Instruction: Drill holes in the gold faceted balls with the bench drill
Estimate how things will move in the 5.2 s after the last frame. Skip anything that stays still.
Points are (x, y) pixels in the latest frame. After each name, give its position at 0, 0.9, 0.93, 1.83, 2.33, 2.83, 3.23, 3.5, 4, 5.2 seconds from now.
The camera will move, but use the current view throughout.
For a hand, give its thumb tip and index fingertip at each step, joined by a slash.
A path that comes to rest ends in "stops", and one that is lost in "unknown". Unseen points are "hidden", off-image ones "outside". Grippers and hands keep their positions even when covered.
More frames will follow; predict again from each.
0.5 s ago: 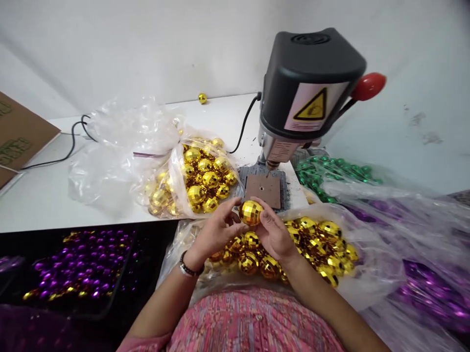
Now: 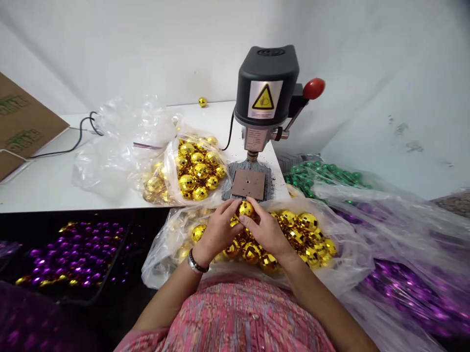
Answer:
drill feed lever with red knob: (307, 99) (307, 99) (307, 99) (307, 99) (307, 99) (307, 99) (307, 99) (307, 99) (303, 123) (285, 154)
gold faceted ball: (246, 209) (245, 173) (246, 173) (249, 176) (250, 172) (250, 175) stops
left hand: (239, 219)/(242, 200) (251, 177)/(245, 174) (251, 177)/(245, 174) (251, 186)/(246, 168) (254, 176)/(254, 173) (252, 183)/(249, 169) stops
right hand: (241, 215)/(244, 196) (294, 212)/(284, 212) (295, 212)/(285, 211) (253, 177)/(248, 168) (252, 169)/(250, 168) (255, 177)/(251, 171) (285, 151)/(281, 154) (357, 42)/(323, 76) (307, 99)/(304, 115) (291, 162)/(282, 153)

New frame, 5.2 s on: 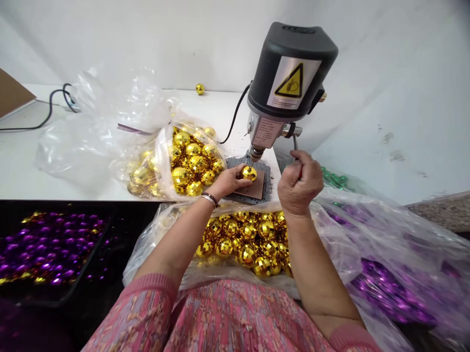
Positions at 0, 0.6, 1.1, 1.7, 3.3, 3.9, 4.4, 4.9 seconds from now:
drill feed lever with red knob: (296, 152) (312, 121) (308, 127) (307, 127) (323, 117) (311, 146) (303, 160) (307, 132)
gold faceted ball: (249, 174) (241, 187) (244, 220) hidden hidden hidden hidden hidden
gold faceted ball: hidden hidden hidden (194, 152) (246, 173) stops
left hand: (251, 183)/(249, 166) (242, 199)/(244, 176) (247, 221)/(249, 196) (206, 169)/(197, 156) (248, 181)/(242, 164) (249, 181)/(242, 163) (250, 183)/(244, 164) (250, 182)/(246, 169)
right hand: (301, 161)/(291, 150) (336, 90)/(314, 97) (328, 96)/(310, 101) (325, 101)/(309, 101) (320, 99)/(306, 105) (311, 139)/(296, 130) (301, 153)/(292, 137) (329, 121)/(306, 115)

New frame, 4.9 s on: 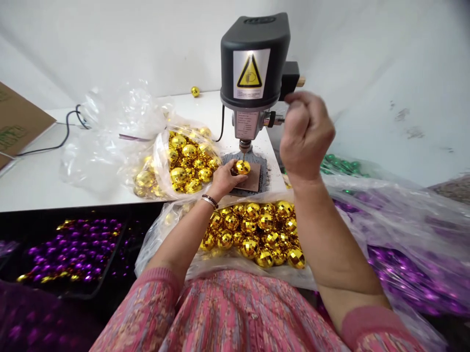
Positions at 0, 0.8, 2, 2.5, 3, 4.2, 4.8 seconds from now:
drill feed lever with red knob: (285, 120) (284, 121) (287, 115) (285, 115) (293, 138) (285, 122) (286, 121)
left hand: (246, 176)/(241, 164) (183, 172)/(178, 169) (241, 169)/(237, 162) (245, 176)/(247, 159) (248, 177)/(247, 158) (247, 179)/(244, 162) (211, 188)/(214, 178)
right hand: (298, 107)/(280, 104) (301, 100)/(281, 98) (293, 102)/(278, 107) (289, 105)/(276, 110) (282, 129)/(271, 125) (297, 114)/(279, 111) (299, 100)/(281, 105)

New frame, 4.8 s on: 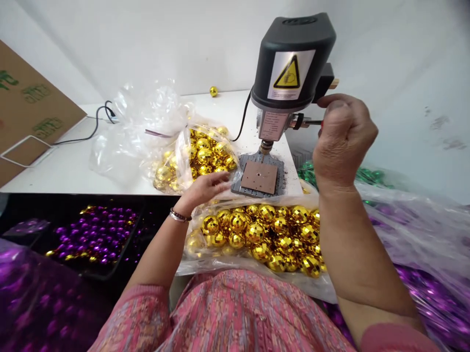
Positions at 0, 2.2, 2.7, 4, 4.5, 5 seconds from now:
drill feed lever with red knob: (317, 122) (320, 113) (321, 140) (320, 120) (317, 124) (315, 126)
gold faceted ball: hidden (260, 169) (260, 169) (252, 172) (281, 210) hidden
left hand: (228, 186)/(231, 176) (262, 178)/(258, 159) (261, 178)/(257, 159) (254, 183)/(252, 165) (273, 218)/(283, 194) (190, 150)/(191, 145)
right hand: (337, 101)/(313, 105) (336, 76)/(316, 95) (313, 136)/(310, 110) (343, 93)/(319, 88) (331, 100)/(312, 100) (330, 111)/(310, 105)

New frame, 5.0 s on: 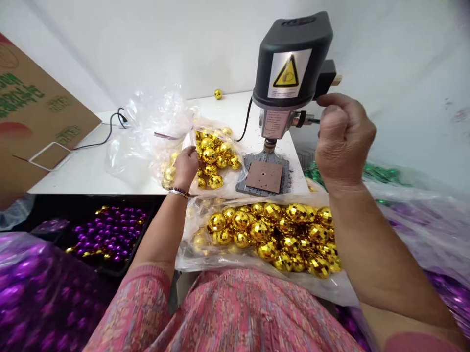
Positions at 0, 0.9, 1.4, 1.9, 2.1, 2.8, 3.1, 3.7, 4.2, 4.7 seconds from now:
drill feed lever with red knob: (316, 121) (317, 120) (317, 111) (318, 104) (318, 105) (328, 129) (321, 140) (311, 153) (325, 107) (326, 109)
gold faceted ball: hidden (239, 165) (255, 165) (261, 165) (264, 168) (266, 168) (265, 168) (265, 169) (265, 188) hidden
left hand: (195, 151)/(196, 145) (241, 163)/(236, 161) (262, 168)/(259, 167) (265, 173)/(262, 160) (267, 177)/(266, 164) (269, 178)/(267, 161) (269, 177)/(267, 163) (269, 178)/(265, 162) (267, 200)/(268, 180) (219, 184)/(213, 179)

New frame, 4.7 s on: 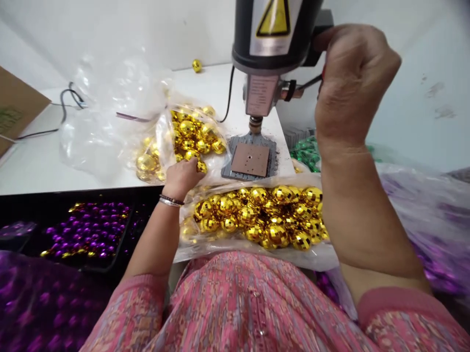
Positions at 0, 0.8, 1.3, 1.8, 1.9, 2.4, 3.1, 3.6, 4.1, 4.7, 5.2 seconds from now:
drill feed lever with red knob: (316, 79) (312, 86) (313, 73) (315, 74) (314, 80) (317, 108) (307, 123) (310, 84) (321, 58) (318, 66) (318, 67)
gold faceted ball: (199, 167) (234, 155) (242, 154) (248, 153) (249, 152) (250, 153) (250, 153) (250, 153) (237, 182) hidden hidden
gold faceted ball: hidden hidden hidden hidden hidden hidden hidden hidden hidden (194, 155) (232, 154)
left hand: (203, 173)/(196, 168) (242, 153)/(238, 154) unknown
right hand: (337, 36)/(307, 50) (332, 38)/(303, 67) outside/(338, 32) (338, 14)/(305, 42) (330, 41)/(304, 48) (307, 100)/(294, 86) (300, 121)/(294, 98) (333, 58)/(309, 55) (343, 6)/(324, 44) (345, 13)/(320, 51) (342, 11)/(319, 54)

